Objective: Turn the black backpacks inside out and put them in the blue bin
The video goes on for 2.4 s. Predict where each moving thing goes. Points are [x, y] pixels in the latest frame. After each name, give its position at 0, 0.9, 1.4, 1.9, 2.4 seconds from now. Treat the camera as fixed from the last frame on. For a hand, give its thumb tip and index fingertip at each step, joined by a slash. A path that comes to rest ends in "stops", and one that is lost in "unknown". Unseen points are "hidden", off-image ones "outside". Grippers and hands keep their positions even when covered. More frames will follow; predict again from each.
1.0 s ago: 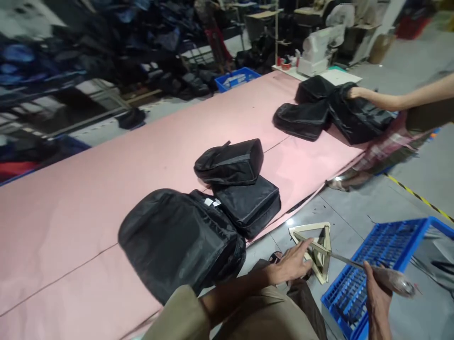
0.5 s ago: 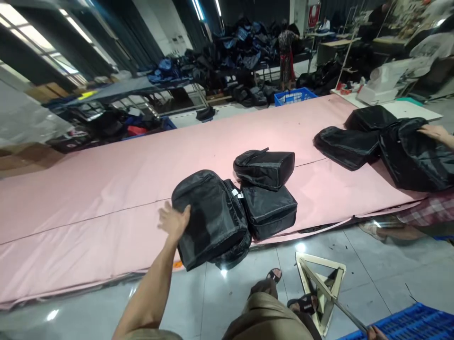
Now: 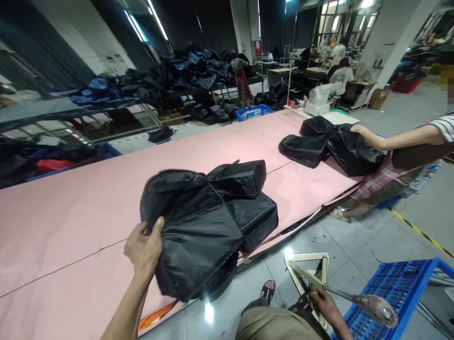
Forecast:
black backpack: [192, 236] [298, 252] [300, 276] [319, 280] [313, 292]
left hand: [162, 220]/[154, 229] [262, 243]/[268, 243] [260, 253]/[266, 250] [306, 304]/[312, 292] outside
right hand: [309, 291]/[308, 293] [393, 261]/[379, 241] [337, 269]/[344, 253] [344, 269]/[357, 280] [386, 235]/[390, 242]

